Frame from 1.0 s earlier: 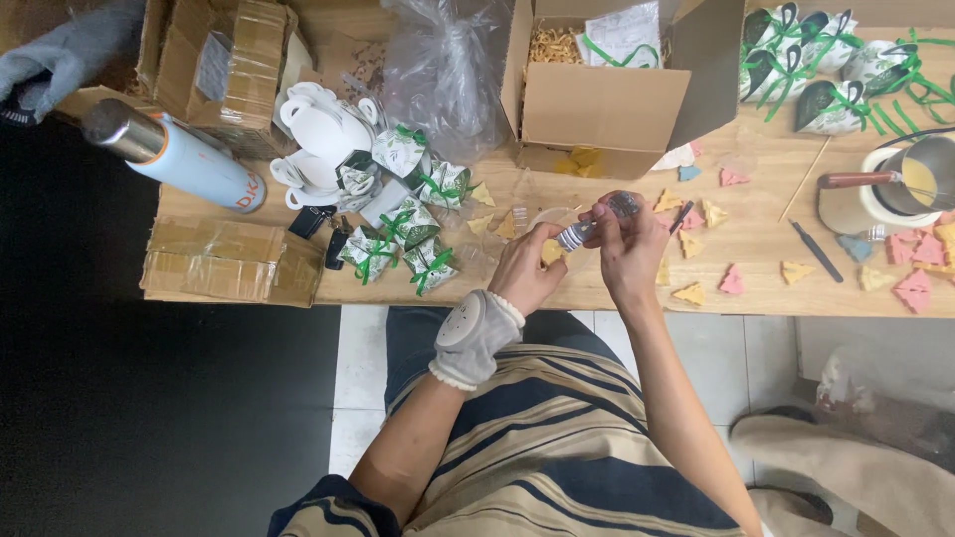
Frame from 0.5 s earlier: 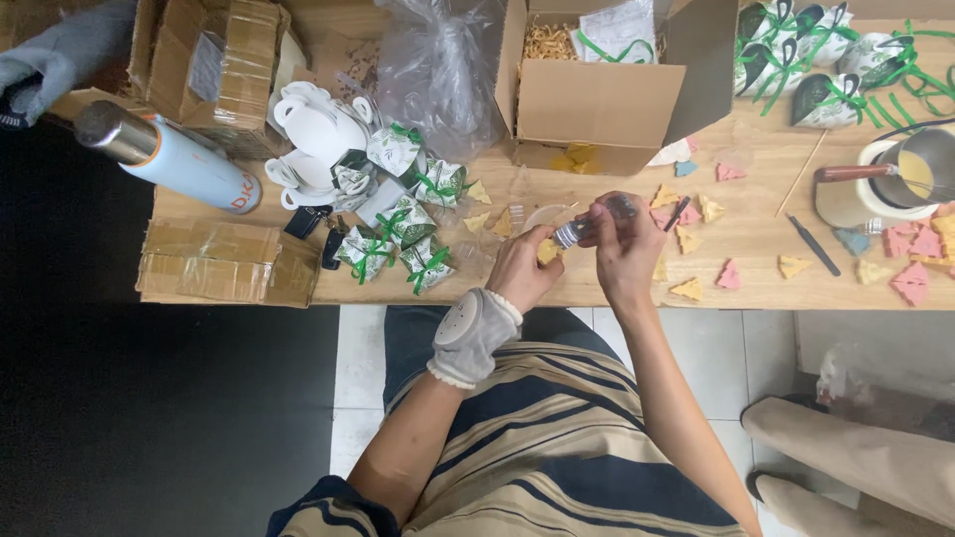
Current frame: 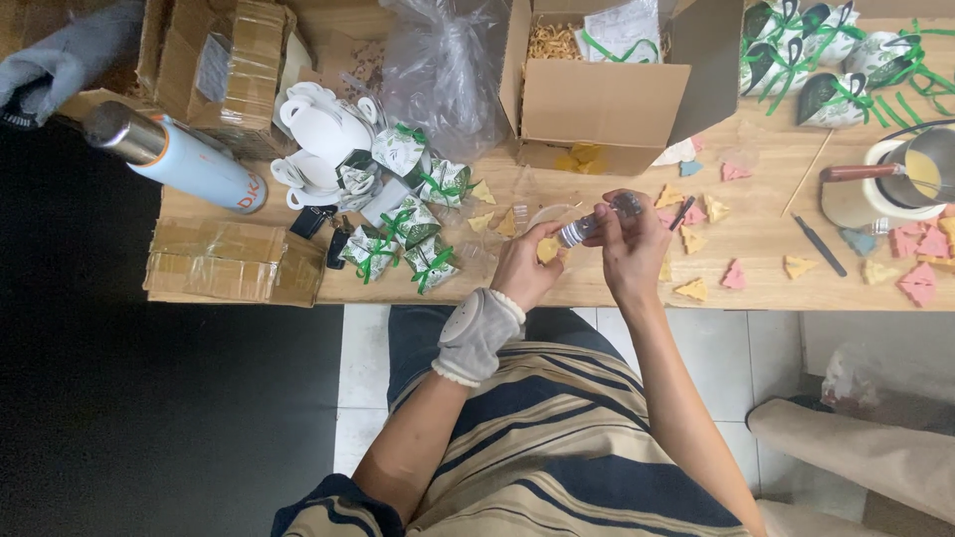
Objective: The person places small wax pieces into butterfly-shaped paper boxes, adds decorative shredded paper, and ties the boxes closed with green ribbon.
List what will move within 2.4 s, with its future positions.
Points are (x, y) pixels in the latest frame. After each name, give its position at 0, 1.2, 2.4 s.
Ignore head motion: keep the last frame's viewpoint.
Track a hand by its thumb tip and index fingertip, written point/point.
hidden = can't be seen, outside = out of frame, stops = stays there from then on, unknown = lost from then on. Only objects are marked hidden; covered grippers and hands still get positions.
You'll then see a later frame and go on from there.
small clear bottle with silver cap: (600, 221) (586, 232) (625, 217)
left hand: (564, 256)/(562, 224) (569, 254)/(563, 230) (532, 209)/(560, 209)
right hand: (600, 206)/(607, 198) (583, 224)/(590, 212) (626, 202)/(624, 205)

